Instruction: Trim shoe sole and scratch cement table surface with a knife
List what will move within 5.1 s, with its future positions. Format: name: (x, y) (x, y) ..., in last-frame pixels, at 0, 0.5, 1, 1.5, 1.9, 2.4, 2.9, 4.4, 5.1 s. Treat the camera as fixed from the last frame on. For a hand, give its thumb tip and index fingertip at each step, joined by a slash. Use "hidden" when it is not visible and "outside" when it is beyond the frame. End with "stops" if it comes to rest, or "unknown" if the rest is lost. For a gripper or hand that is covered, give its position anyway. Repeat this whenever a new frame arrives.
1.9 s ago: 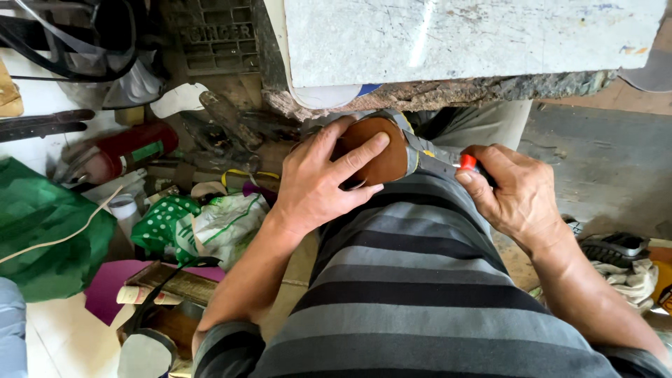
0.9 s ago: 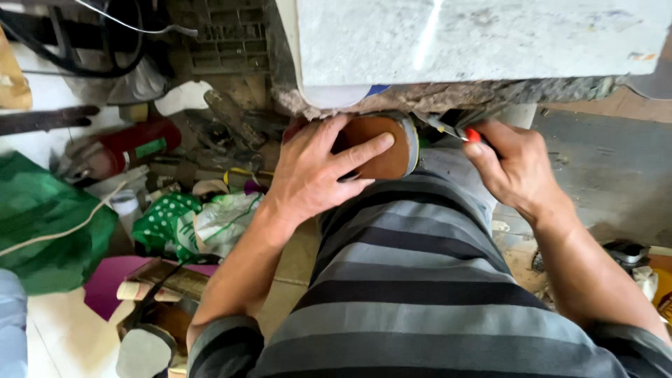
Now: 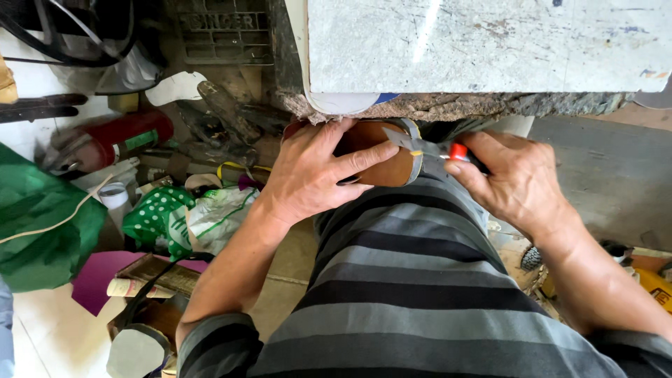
red-strapped leather sandal: (359, 145) (362, 142) (357, 147) (359, 187) (340, 186) (370, 150) stops
red and black utility knife: (458, 152) (451, 141) (448, 132) (525, 157) (535, 166) (496, 186) (483, 172) (485, 172) (456, 137)
left hand: (373, 186)/(392, 145) (378, 183)/(391, 145) (366, 183)/(391, 151) (389, 182)/(442, 180) (363, 173)/(420, 167) (389, 182)/(401, 152) (385, 178)/(400, 148) (380, 177)/(400, 149) (378, 177)/(402, 150)
right hand: (451, 167)/(466, 152) (443, 159)/(462, 142) (455, 152)/(463, 150) (469, 172)/(474, 169) (486, 170)/(487, 187) (495, 205)/(497, 183) (476, 185)/(497, 185) (478, 184)/(495, 175) (458, 159)/(491, 166)

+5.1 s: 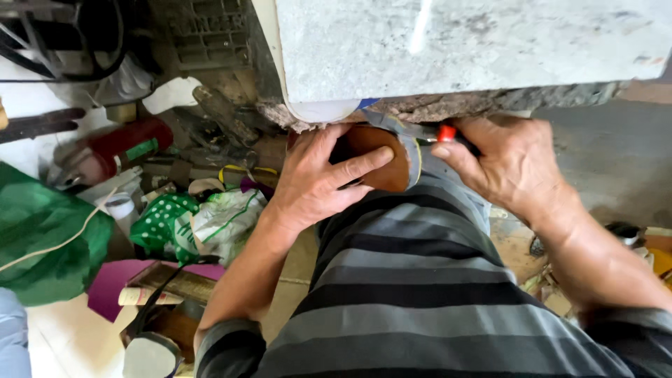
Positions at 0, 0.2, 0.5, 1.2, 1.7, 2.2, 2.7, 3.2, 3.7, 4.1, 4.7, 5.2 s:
red-strapped leather sandal: (359, 149) (359, 145) (362, 150) (361, 153) (320, 193) (367, 189) (354, 164) (354, 151) (359, 145) (363, 143) stops
red and black utility knife: (445, 133) (515, 146) outside outside (641, 146) (485, 171) (459, 141) (493, 180) (477, 167) (457, 153) (486, 143) (490, 156)
left hand: (369, 177)/(388, 152) (371, 177)/(387, 151) (373, 180)/(386, 152) (374, 184)/(388, 155) (325, 186)/(396, 180) (387, 198)/(411, 204) (389, 194)/(395, 166) (389, 158)/(386, 152) (379, 146)/(391, 146) (385, 147)/(392, 147) (385, 150)/(392, 146) (388, 144)/(393, 147)
right hand: (447, 157)/(483, 162) (510, 155)/(498, 161) outside outside (653, 111)/(630, 125) (426, 204)/(441, 183) (406, 171)/(427, 152) (487, 196)/(496, 182) (468, 183)/(485, 172) (447, 171)/(475, 162) (479, 159)/(498, 164) (482, 175)/(509, 163)

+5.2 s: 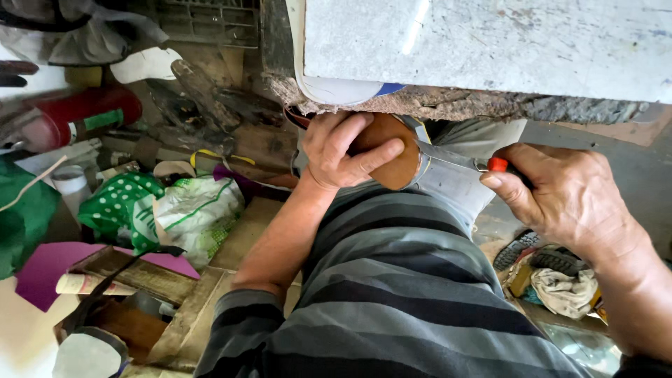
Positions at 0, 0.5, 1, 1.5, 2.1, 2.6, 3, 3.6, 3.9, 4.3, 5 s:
red-strapped leather sandal: (368, 139) (369, 141) (375, 139) (371, 144) (346, 208) (344, 216) (376, 174) (351, 161) (354, 130) (354, 134) (362, 135)
red and black utility knife: (496, 165) (481, 156) (478, 147) (480, 145) (512, 166) (522, 169) (531, 201) (433, 211) (507, 184) (463, 216) (448, 192)
left hand: (392, 140)/(399, 143) (400, 147)/(397, 141) (401, 149)/(371, 125) (384, 180)/(416, 165) (402, 259)/(419, 251) (399, 273)/(415, 264) (388, 262)/(398, 253) (347, 131)/(375, 132) (336, 110)/(369, 112) (337, 105)/(364, 107) (340, 108)/(352, 109)
right hand: (488, 183)/(511, 174) (472, 173)/(486, 158) (467, 172)/(483, 154) (449, 180)/(441, 147) (455, 204)/(446, 168) (455, 207)/(446, 170) (441, 208)/(459, 178) (374, 212)/(403, 193) (476, 207)/(466, 191) (458, 241)/(475, 208) (434, 210)/(471, 194)

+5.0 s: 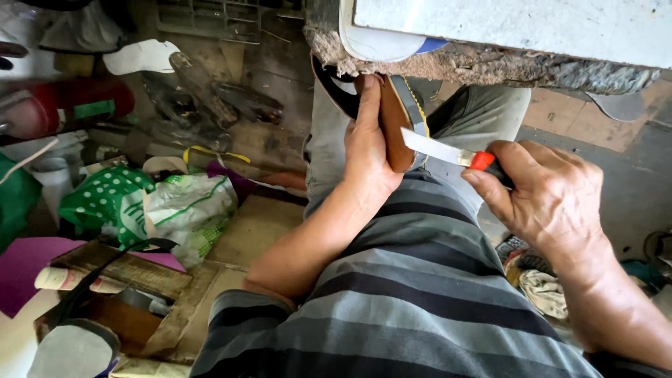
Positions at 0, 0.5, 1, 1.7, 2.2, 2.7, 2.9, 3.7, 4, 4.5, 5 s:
red-strapped leather sandal: (388, 111) (402, 111) (402, 113) (403, 114) (405, 112) (402, 112) (404, 108) (406, 111) (405, 111) (344, 117) (293, 135)
red and black utility knife: (480, 161) (513, 148) (489, 155) (471, 135) (489, 107) (501, 140) (481, 129) (494, 125) (474, 104) (508, 147) (435, 124)
left hand: (371, 81)/(378, 86) (384, 80)/(389, 94) (382, 80)/(387, 94) (385, 82)/(387, 95) (379, 81)/(389, 90) (383, 78)/(387, 93) (383, 79)/(386, 90) (384, 80)/(389, 94) (377, 81)/(386, 89) (343, 127)/(331, 114) (320, 167)/(280, 143)
right hand: (467, 177)/(500, 165) (510, 168)/(523, 157) (478, 169)/(517, 161) (462, 148)/(500, 138) (473, 131)/(508, 122) (492, 159)/(529, 148) (469, 151)/(505, 128) (477, 143)/(523, 132) (460, 129)/(510, 123) (505, 166)/(481, 162) (390, 180)/(389, 157)

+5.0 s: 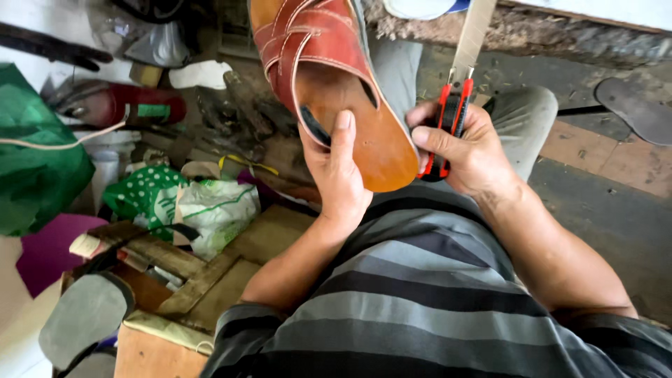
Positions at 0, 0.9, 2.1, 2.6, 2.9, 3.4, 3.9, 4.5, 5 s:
red-strapped leather sandal: (331, 84) (396, 109) (380, 100) (389, 121) (391, 130) (407, 131) (412, 126) stops
red and black utility knife: (458, 84) outside outside outside (670, 78) (581, 174) (526, 215) (522, 213) (519, 208)
left hand: (351, 113)/(318, 94) (390, 146)/(390, 119) (397, 147)/(382, 112) (392, 160)/(400, 159) (398, 162)/(407, 156) (413, 154)/(415, 146) (419, 151)/(418, 145) stops
right hand: (414, 139)/(414, 120) outside outside outside unknown

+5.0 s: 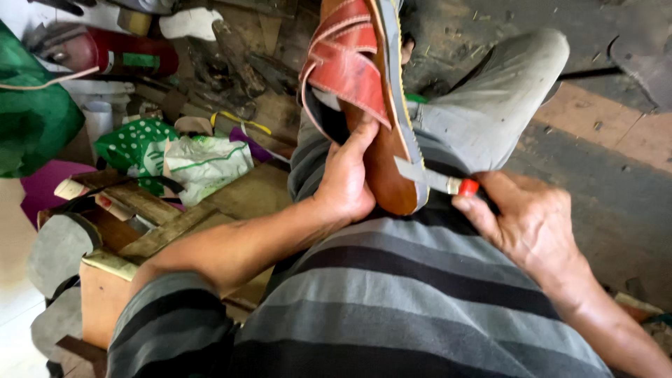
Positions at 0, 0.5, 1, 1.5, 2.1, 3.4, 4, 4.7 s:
red-strapped leather sandal: (370, 89) (368, 93) (366, 93) (375, 98) (376, 96) (355, 95) (364, 98) (374, 95)
red and black utility knife: (465, 187) (456, 174) (461, 172) (506, 117) (532, 110) (416, 42) (479, 181) (476, 183)
left hand: (372, 120)/(373, 109) (373, 120)/(372, 106) (378, 109)/(371, 113) (393, 113)/(382, 107) (404, 118)/(369, 94) (357, 93)/(330, 70) (350, 78)/(355, 68) (360, 81)/(358, 64)
right hand: (463, 203)/(487, 199) (450, 190)/(468, 172) (455, 187)/(464, 169) (536, 124)/(460, 131) (558, 123)/(482, 130) (354, 96)/(386, 78) (478, 195)/(483, 189) (470, 197)/(514, 202)

